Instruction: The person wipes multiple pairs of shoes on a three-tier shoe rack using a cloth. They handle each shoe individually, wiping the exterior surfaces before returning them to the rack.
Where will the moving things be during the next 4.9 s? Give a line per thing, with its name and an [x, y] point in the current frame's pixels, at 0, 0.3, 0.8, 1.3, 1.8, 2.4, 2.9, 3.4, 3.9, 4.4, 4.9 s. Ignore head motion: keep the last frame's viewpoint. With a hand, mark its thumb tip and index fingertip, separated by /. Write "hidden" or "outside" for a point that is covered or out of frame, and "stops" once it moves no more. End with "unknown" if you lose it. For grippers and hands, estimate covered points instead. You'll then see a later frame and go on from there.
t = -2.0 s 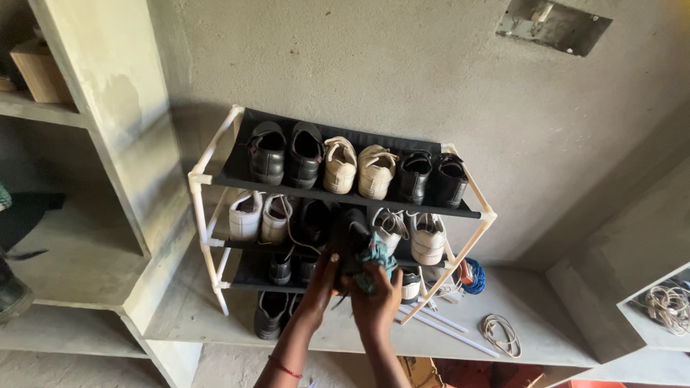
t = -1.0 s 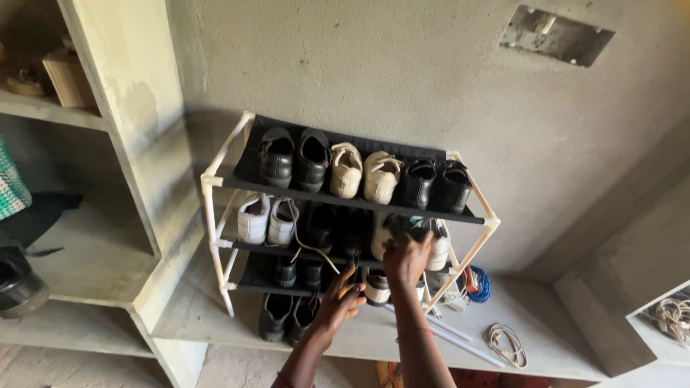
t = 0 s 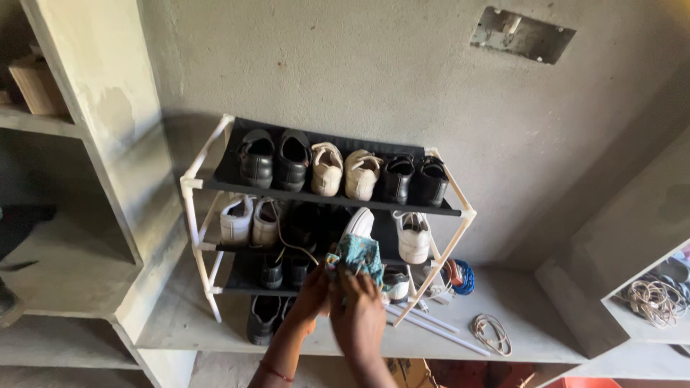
teal patterned cloth: [357, 261] [374, 233] [397, 259] [380, 297] [406, 273] [391, 222] [397, 221] [440, 229] [446, 290] [449, 271] [360, 287]
white sneaker: [354, 248] [349, 296] [349, 306] [354, 266] [375, 249] [369, 228] stops
white sneaker: [413, 236] [413, 236] [413, 236] [413, 236] [413, 236] [413, 236] [413, 236] [414, 227] [411, 259] [385, 284] [357, 262]
left hand: [329, 270]/[337, 261] [337, 284]/[339, 268] [325, 296]/[338, 288] [327, 271]/[339, 264] [357, 268]/[360, 258] [354, 290]/[354, 279] [362, 289]/[365, 282] [346, 289]/[348, 282] [365, 275]/[373, 266] [390, 317]/[372, 268] [348, 282]/[341, 249]
right hand: [336, 286]/[341, 269] [370, 255]/[371, 242] [398, 278]/[404, 263] [379, 303]/[390, 288] [370, 290]/[398, 272] [362, 245]/[382, 222] [370, 245]/[387, 218] [409, 248]/[424, 225] [422, 294]/[439, 275] [437, 278]/[444, 264] [337, 322]/[344, 300]

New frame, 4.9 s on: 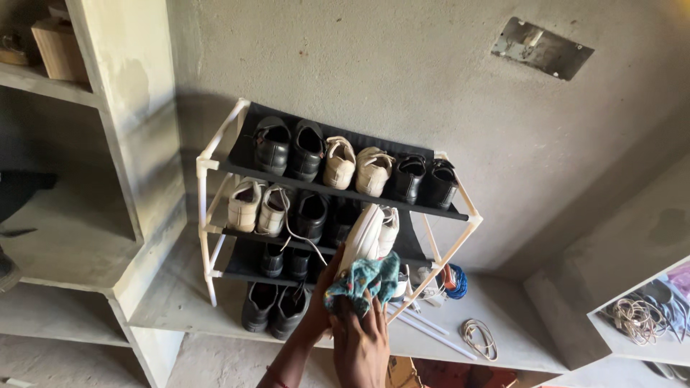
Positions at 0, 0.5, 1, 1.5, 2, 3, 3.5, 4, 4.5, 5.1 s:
teal patterned cloth: [364, 281] [380, 232] [388, 259] [383, 309] [423, 337] [409, 268] [335, 268] [343, 322] [332, 274] [349, 272]
white sneaker: [360, 257] [353, 279] [351, 287] [348, 266] [395, 280] [414, 233] stops
black leather shoe: [329, 265] [329, 265] [329, 265] [329, 265] [329, 265] [329, 265] [329, 268] [319, 307] [315, 300] [319, 318]
left hand: [350, 275]/[345, 243] [347, 277]/[348, 261] [332, 278]/[341, 271] [330, 261]/[343, 256] [384, 278]/[389, 274] [311, 274]/[317, 275] [305, 293]/[311, 292] [309, 278]/[314, 287] [315, 287]/[314, 271] [308, 292]/[317, 299]
right hand: [339, 314]/[348, 293] [373, 238]/[374, 233] [381, 252]/[381, 246] [355, 339]/[376, 310] [414, 345]/[433, 332] [387, 272]/[392, 267] [321, 263]/[330, 259] [327, 334]/[338, 321] [309, 292]/[327, 276] [346, 277]/[351, 269]

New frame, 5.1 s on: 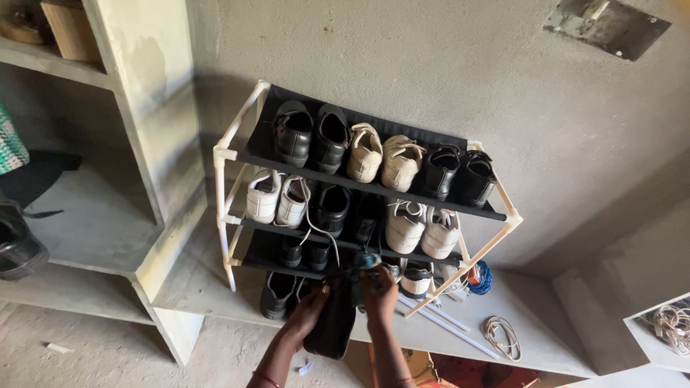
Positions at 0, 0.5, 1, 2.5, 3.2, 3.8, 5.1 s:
teal patterned cloth: [368, 268] [367, 268] [367, 269] [371, 271] [322, 256] [333, 289] [356, 270]
black leather shoe: [335, 314] [329, 307] [333, 322] [355, 270] [349, 265] stops
small black shoe: [319, 255] [319, 255] [319, 255] [319, 255] [318, 258] [314, 281] [331, 310]
left hand: [325, 287]/[334, 293] [314, 290]/[326, 296] [326, 300]/[337, 305] [306, 296]/[312, 295] [296, 293]/[299, 292] [290, 269]/[316, 275] [330, 294]/[324, 286]
right hand: [365, 274]/[371, 265] [361, 281]/[368, 267] [365, 282]/[369, 268] [352, 277]/[366, 267] [309, 270]/[310, 255] [318, 303]/[330, 287] [354, 291]/[363, 272]

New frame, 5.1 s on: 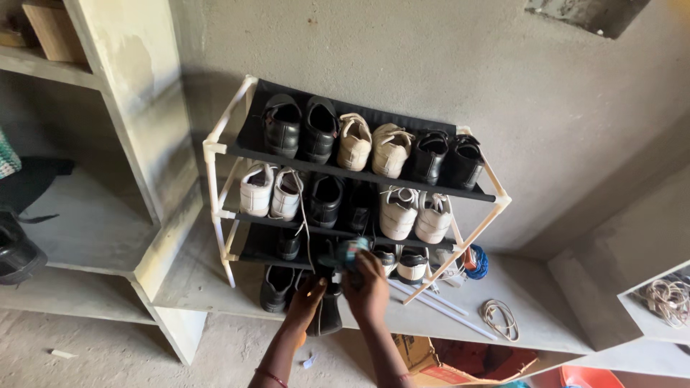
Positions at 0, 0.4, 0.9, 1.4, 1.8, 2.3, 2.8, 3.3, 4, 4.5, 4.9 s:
teal patterned cloth: [348, 254] [342, 247] [340, 253] [337, 292] [325, 257] [300, 247] [290, 249] [328, 276] [301, 286] [336, 248] [315, 249]
small black shoe: [327, 296] [326, 301] [316, 303] [311, 283] [309, 258] [318, 246] stops
small black shoe: [288, 245] [288, 245] [288, 245] [288, 245] [288, 245] [288, 245] [285, 247] [304, 281] [300, 275] [313, 304] [305, 303]
left hand: [325, 280]/[319, 274] [324, 287]/[327, 282] [308, 283]/[312, 292] [295, 266]/[307, 271] [296, 263]/[293, 260] [271, 270]/[263, 263] [263, 267]/[272, 266] [289, 274]/[300, 275] [284, 276]/[284, 267] [296, 288]/[317, 297] [297, 286]/[308, 288]
right hand: [347, 274]/[355, 256] [345, 260]/[346, 241] [346, 260]/[347, 252] [329, 297]/[339, 288] [309, 271]/[322, 256] [295, 254]/[298, 245] [278, 257]/[292, 240] [317, 284]/[324, 271] [303, 325]/[304, 299] [332, 256]/[344, 246] [313, 274]/[319, 256]

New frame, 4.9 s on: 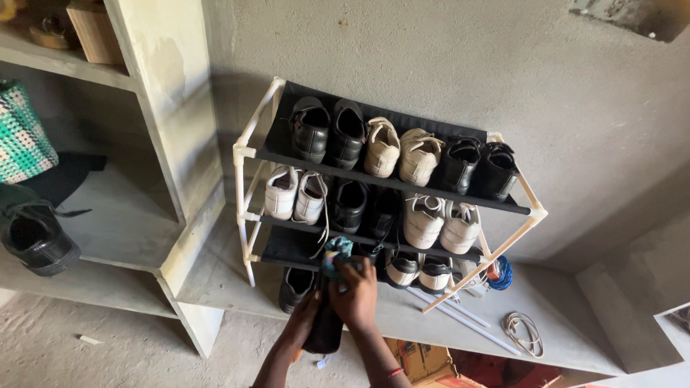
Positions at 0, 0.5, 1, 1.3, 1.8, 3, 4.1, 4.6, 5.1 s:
teal patterned cloth: [339, 257] [356, 292] [332, 290] [319, 288] [321, 247] [401, 322] [402, 274] [421, 260] [438, 273]
small black shoe: [326, 309] [328, 291] [306, 279] [309, 275] [314, 247] stops
white sneaker with black heel: [402, 268] [402, 268] [402, 268] [402, 268] [402, 268] [392, 291] [381, 311] [389, 321] [390, 318]
left hand: [318, 293]/[329, 294] [313, 273]/[328, 278] [287, 268]/[303, 265] [288, 263]/[306, 263] [283, 260]/[292, 261] [370, 276]/[385, 287] [370, 298]/[378, 295] [374, 306]/[379, 310] [367, 302]/[383, 316]
right hand: [336, 282]/[343, 264] [353, 303]/[361, 287] [327, 301]/[335, 283] [303, 310]/[319, 286] [313, 254]/[315, 233] [392, 327]/[414, 309] [394, 293]/[405, 273] [427, 277]/[429, 261] [432, 286]/[436, 276]

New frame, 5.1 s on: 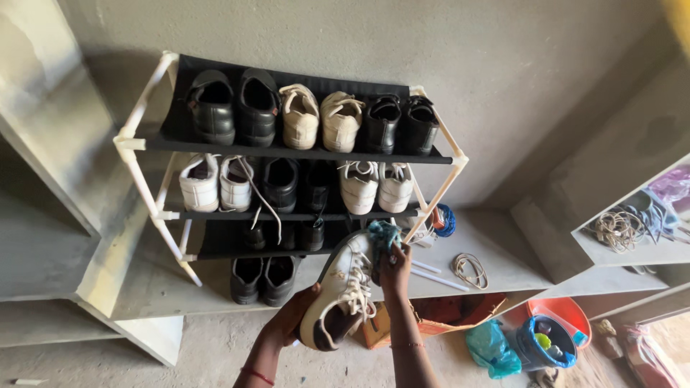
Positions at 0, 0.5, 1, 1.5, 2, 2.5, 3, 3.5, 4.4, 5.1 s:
teal patterned cloth: [385, 239] [355, 311] [368, 263] [358, 229] [387, 236] [371, 321] [362, 287] [407, 243] [392, 276] [409, 298]
white sneaker with black heel: [343, 293] [334, 273] [347, 259] [341, 236] stops
white sneaker with black heel: [377, 237] [377, 237] [377, 237] [377, 237] [379, 240] [356, 290] [355, 273] [373, 302] [368, 286] [378, 283]
left hand: [317, 284]/[336, 293] [306, 268]/[331, 269] [328, 262]/[336, 264] [311, 300]/[311, 297] [319, 297]/[319, 298] [345, 280]/[370, 290] [353, 281]/[367, 276] [367, 290]/[374, 285] [352, 274]/[379, 289] [367, 268]/[389, 276]
right hand: [381, 253]/[384, 243] [334, 332]/[357, 301] [345, 286]/[358, 266] [344, 239]/[357, 222] [373, 251]/[392, 231] [360, 328]/[372, 314] [338, 301]/[352, 284] [414, 248]/[418, 240] [391, 290]/[394, 274] [405, 294]/[405, 283]

